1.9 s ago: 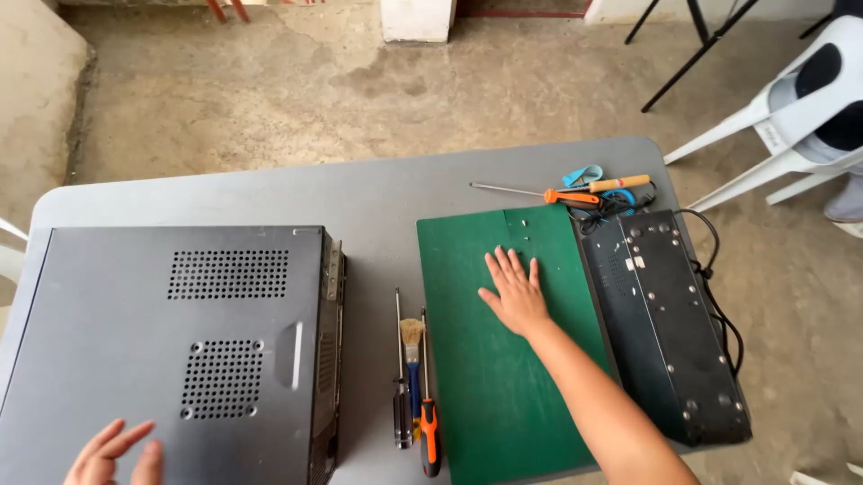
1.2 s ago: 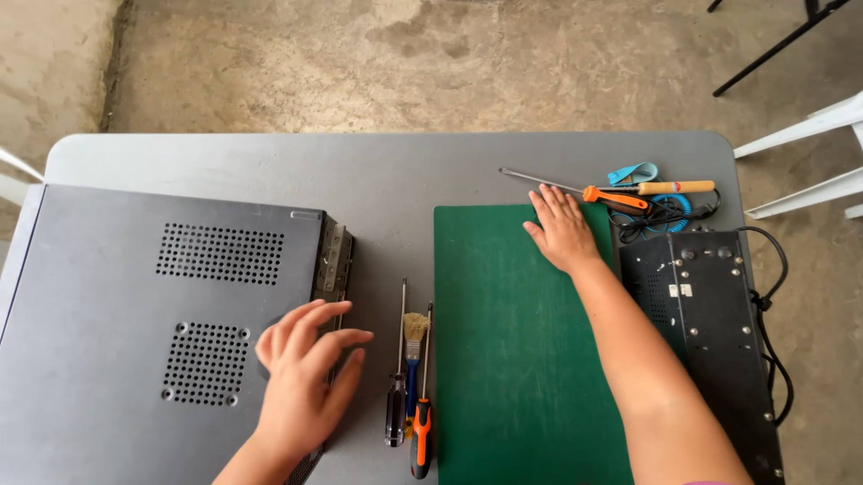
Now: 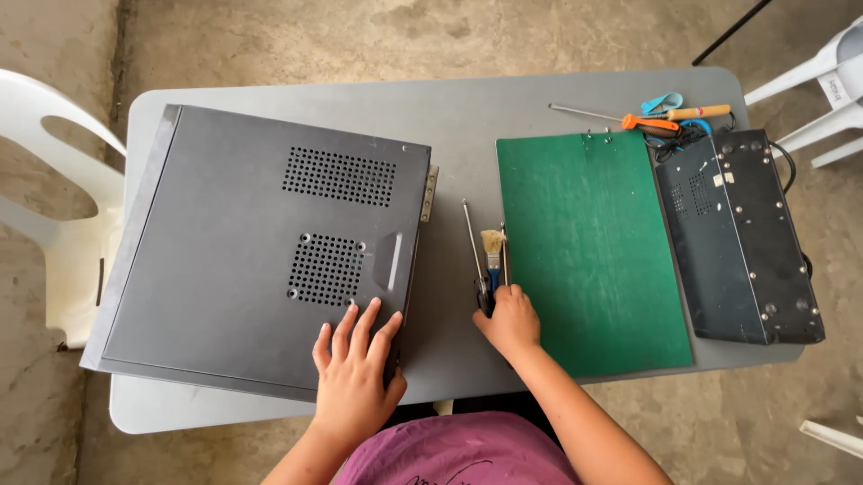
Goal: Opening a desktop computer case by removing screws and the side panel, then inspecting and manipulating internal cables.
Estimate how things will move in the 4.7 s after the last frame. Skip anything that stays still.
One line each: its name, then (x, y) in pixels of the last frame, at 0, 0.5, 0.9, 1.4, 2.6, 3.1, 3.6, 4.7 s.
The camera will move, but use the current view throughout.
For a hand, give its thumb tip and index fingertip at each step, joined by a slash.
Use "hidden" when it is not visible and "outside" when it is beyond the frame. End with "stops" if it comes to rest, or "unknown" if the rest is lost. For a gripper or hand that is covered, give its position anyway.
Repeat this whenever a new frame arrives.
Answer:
desktop computer case: (418, 236) (409, 265) stops
screwdriver with black and clear handle: (481, 276) (506, 259) (507, 249) (503, 248) (524, 233) (527, 231) (530, 232) (520, 247)
left hand: (392, 373)/(396, 319) (436, 325)/(435, 310) (464, 211)/(476, 210) (460, 211)/(475, 211) (459, 197)/(473, 199) (464, 197)/(471, 197) (457, 196)/(469, 197) (452, 202)/(460, 203)
right hand: (479, 313)/(499, 307) (530, 275)/(521, 277) (533, 259)/(527, 255) (530, 257)/(524, 251) (579, 240)/(566, 240) (579, 245)/(579, 237) (574, 264)/(581, 233) (572, 269)/(563, 260)

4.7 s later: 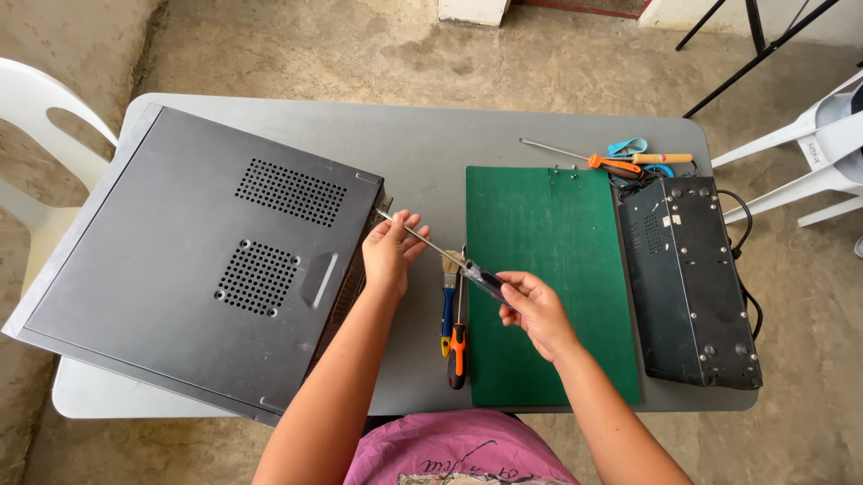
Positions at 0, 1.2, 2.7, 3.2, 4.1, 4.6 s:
screwdriver with black and clear handle: (461, 264) (454, 270) (464, 375) (425, 394) (413, 402) (411, 404)
left hand: (396, 214)/(406, 216) (394, 217)/(401, 219) (360, 324)/(363, 326) (349, 405)/(355, 384) (320, 387)/(347, 381) (319, 387)/(346, 381)
right hand: (502, 288)/(498, 279) (494, 293)/(488, 284) (496, 411)/(495, 389) (462, 423)/(454, 396) (446, 429)/(437, 402) (445, 432)/(437, 405)

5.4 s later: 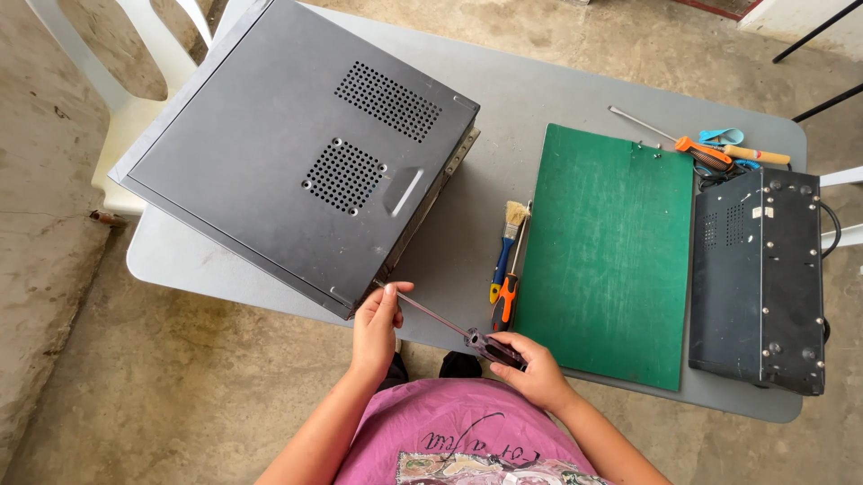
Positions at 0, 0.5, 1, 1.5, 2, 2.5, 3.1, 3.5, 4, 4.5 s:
screwdriver with black and clear handle: (464, 334) (478, 333) (482, 325) (477, 330) (472, 333) (478, 327) (476, 329) (469, 334) (505, 317) (532, 311)
small metal screw: hidden hidden hidden hidden hidden hidden (376, 280) (379, 279) (423, 286) hidden
left hand: (389, 286)/(412, 290) (403, 281)/(424, 298) (400, 281)/(419, 292) (398, 287)/(413, 295) (395, 287)/(412, 285) (405, 285)/(420, 299) (404, 285)/(420, 300) (404, 290)/(423, 293) (417, 332)/(421, 325) (419, 284)/(425, 273)
right hand: (492, 365)/(489, 338) (519, 371)/(514, 369) (545, 351)/(529, 332) (529, 347)/(520, 344) (517, 362)/(515, 344) (523, 352)/(528, 343) (514, 363)/(516, 335) (491, 363)/(492, 334) (520, 353)/(522, 330) (540, 344)/(541, 327)

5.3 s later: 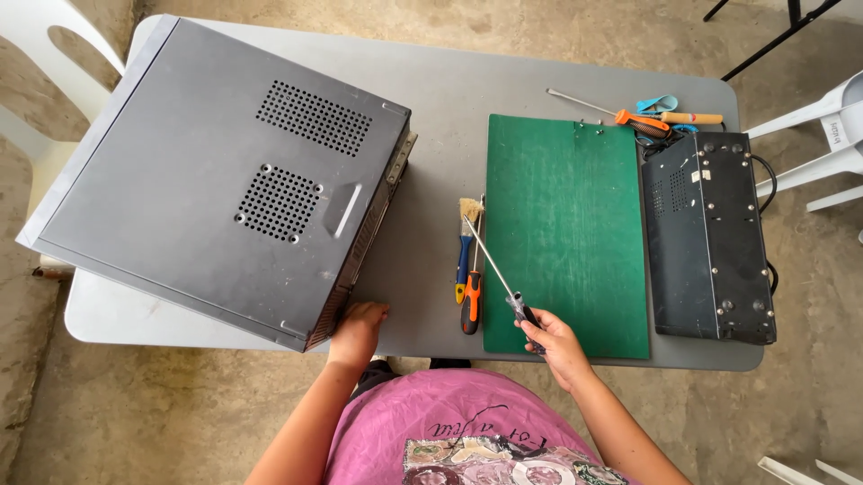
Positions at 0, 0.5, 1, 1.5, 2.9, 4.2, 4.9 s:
dark gray vented side panel: (222, 185) (222, 185) (222, 185) (222, 185) (222, 185) (231, 172) (334, 192)
screwdriver with black and clear handle: (510, 294) (490, 276) (484, 271) stops
left hand: (385, 315)/(387, 307) (399, 297)/(399, 294) (465, 300)/(469, 293) (508, 333)/(508, 327) (412, 289)/(428, 287) (279, 253)/(302, 247) (295, 336)/(276, 246)
right hand: (522, 323)/(521, 310) (475, 314)/(491, 301) (496, 303)/(502, 285) (488, 301)/(478, 311) (515, 123)/(499, 116) (331, 194)/(353, 182) (481, 194)/(473, 194)

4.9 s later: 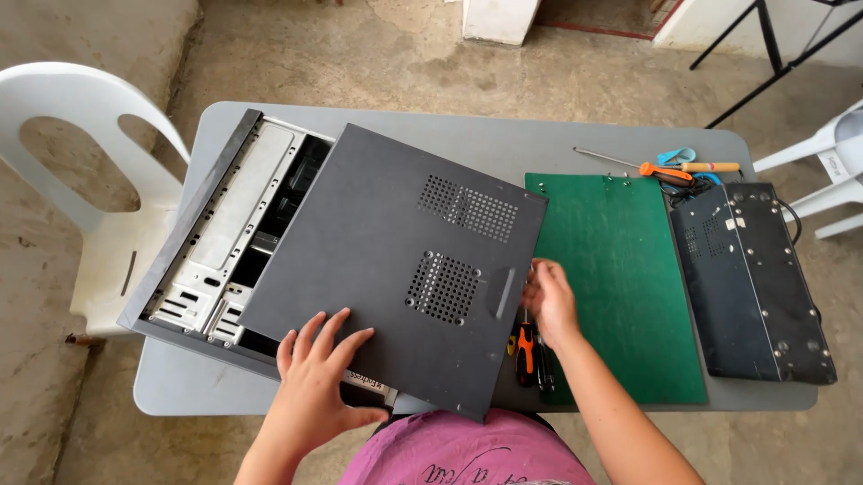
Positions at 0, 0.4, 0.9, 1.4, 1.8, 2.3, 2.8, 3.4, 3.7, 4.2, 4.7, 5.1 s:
desktop computer case: (256, 242) (256, 242) (256, 242) (256, 242) (256, 242) (256, 242) (256, 242) (256, 242) (306, 262) (313, 296) (354, 309) (350, 303)
dark gray vented side panel: (398, 267) (401, 259) (585, 264) (753, 201) (829, 259) (828, 261) (822, 266) (738, 278) stops
left hand: (386, 419)/(368, 332) (407, 391)/(430, 330) (510, 340)/(511, 300) (550, 369)/(544, 341) (547, 403)/(573, 354) (556, 409)/(573, 340) (548, 406)/(565, 339) (540, 363)/(540, 300) (434, 338)/(414, 319) (364, 405)/(367, 414) (315, 435)/(314, 441) (297, 440)/(304, 442)
right hand: (542, 265)/(532, 264) (508, 289)/(485, 283) (680, 348)/(639, 312) (811, 224)/(835, 215) (860, 202)/outside (860, 210)/outside outside (696, 241)/(722, 182) (567, 277)/(566, 235) (499, 289)/(489, 283) (478, 359)/(470, 338) (476, 363)/(478, 353)

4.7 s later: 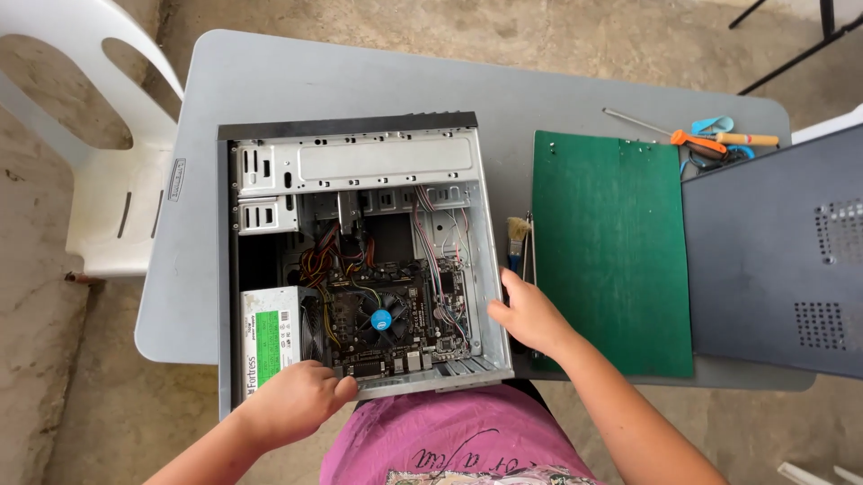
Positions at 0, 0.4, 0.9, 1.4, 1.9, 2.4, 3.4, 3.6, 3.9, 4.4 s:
left hand: (333, 392)/(333, 398) (316, 399)/(323, 400) (355, 398)/(385, 378) (460, 341)/(466, 341) (473, 345)/(467, 353) (468, 338)/(470, 346) (459, 319)/(457, 321) stops
right hand: (494, 304)/(483, 283) (491, 308)/(492, 298) (473, 263)/(495, 217) (475, 267)/(490, 224) stops

